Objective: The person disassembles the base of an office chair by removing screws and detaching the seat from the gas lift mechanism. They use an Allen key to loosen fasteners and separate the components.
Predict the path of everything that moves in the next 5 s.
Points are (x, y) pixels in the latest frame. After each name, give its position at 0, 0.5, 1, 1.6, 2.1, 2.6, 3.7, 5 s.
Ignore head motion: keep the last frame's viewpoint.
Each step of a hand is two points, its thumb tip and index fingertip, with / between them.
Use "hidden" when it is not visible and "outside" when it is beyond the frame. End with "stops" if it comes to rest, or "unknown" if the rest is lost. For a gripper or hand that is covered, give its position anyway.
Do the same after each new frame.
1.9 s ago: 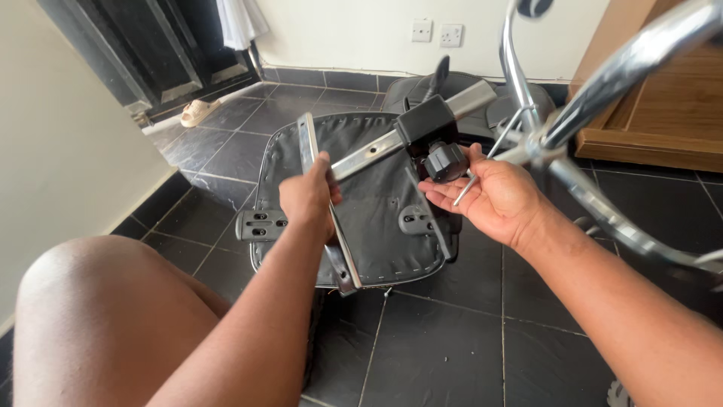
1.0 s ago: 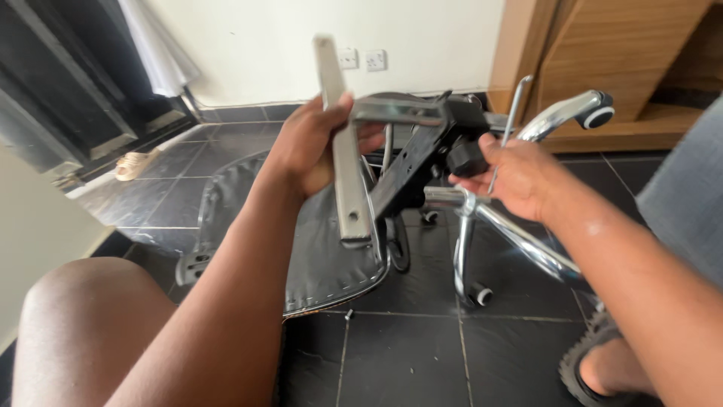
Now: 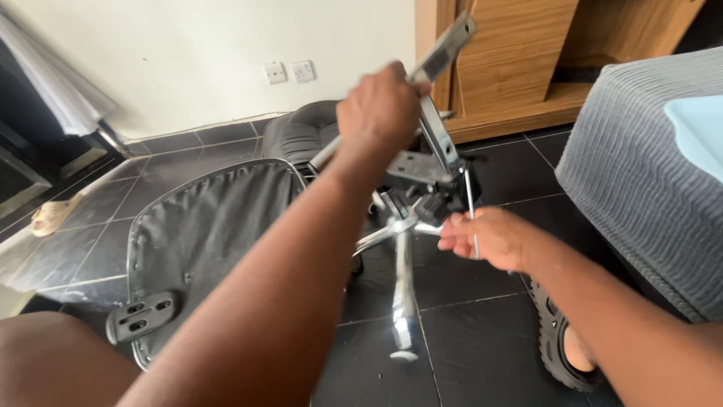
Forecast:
chrome wheeled chair base with seat mechanism: (412, 187) (390, 223) (373, 223) (376, 212) (372, 218) (370, 216) (400, 209) (386, 208)
silver Allen key: (471, 211) (487, 199) (478, 175) (496, 168) (470, 167) (478, 202) (445, 244) (436, 259)
left hand: (423, 86)/(402, 94) (404, 177)/(392, 164) (305, 184)/(313, 187) (335, 169)/(342, 182) (338, 176)/(305, 199) (370, 193)/(329, 199) (344, 255)/(356, 272) (356, 265)/(364, 290)
right hand: (448, 224)/(446, 234) (459, 210)/(450, 200) (456, 161)/(441, 165) (465, 178)/(468, 183) (448, 199)/(435, 190) (469, 225)/(463, 213) (436, 269)/(429, 259) (420, 272)/(419, 276)

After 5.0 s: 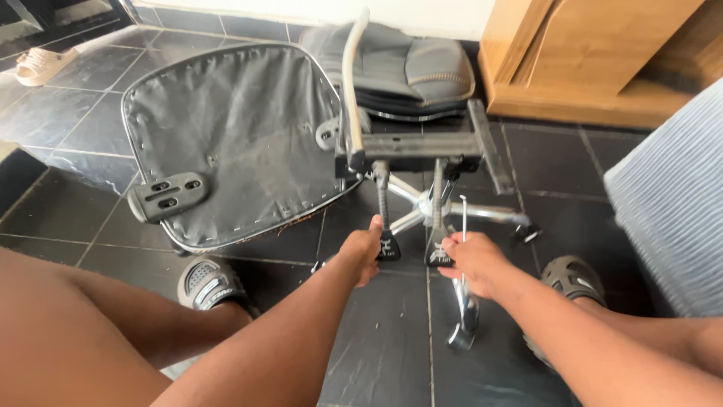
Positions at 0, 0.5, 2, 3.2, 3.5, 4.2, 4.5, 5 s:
chrome wheeled chair base with seat mechanism: (427, 164) (429, 166) (417, 160) (417, 159) (426, 149) (413, 156) (421, 163) (418, 157)
silver Allen key: (464, 232) (475, 228) (414, 241) (422, 214) (444, 191) (479, 207) (475, 212) (467, 217)
left hand: (378, 216)/(377, 243) (384, 219)/(382, 240) (312, 143)/(344, 162) (376, 107)/(373, 117) (311, 111)/(342, 140) (383, 203)/(390, 216) (380, 204)/(385, 217) (375, 198)/(377, 209)
right hand: (444, 241)/(440, 244) (452, 236)/(450, 237) (401, 238)/(402, 230) (404, 216)/(398, 229) (429, 197)/(424, 207) (463, 215)/(455, 228) (456, 216)/(449, 229) (454, 238)/(451, 233)

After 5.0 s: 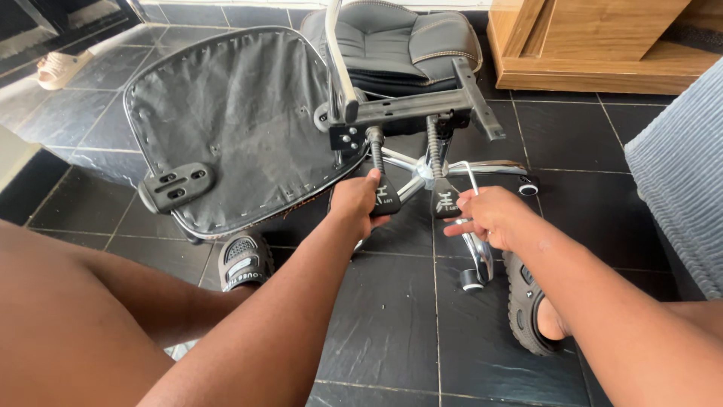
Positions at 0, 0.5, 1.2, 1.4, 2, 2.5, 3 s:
chrome wheeled chair base with seat mechanism: (420, 127) (420, 126) (422, 126) (432, 138) (475, 127) (468, 115) (460, 115)
silver Allen key: (473, 184) (470, 167) (533, 146) (544, 151) (553, 156) (494, 159) (528, 151)
left hand: (378, 171)/(382, 182) (354, 156)/(357, 172) (359, 189)/(363, 172) (381, 210)/(384, 189) (359, 151)/(356, 152) (371, 138)/(397, 173) (349, 175)/(371, 212)
right hand: (461, 207)/(457, 202) (452, 188)/(443, 182) (497, 151)/(491, 147) (508, 151)/(502, 153) (517, 155)/(513, 165) (465, 163)/(460, 156) (503, 166)/(498, 149)

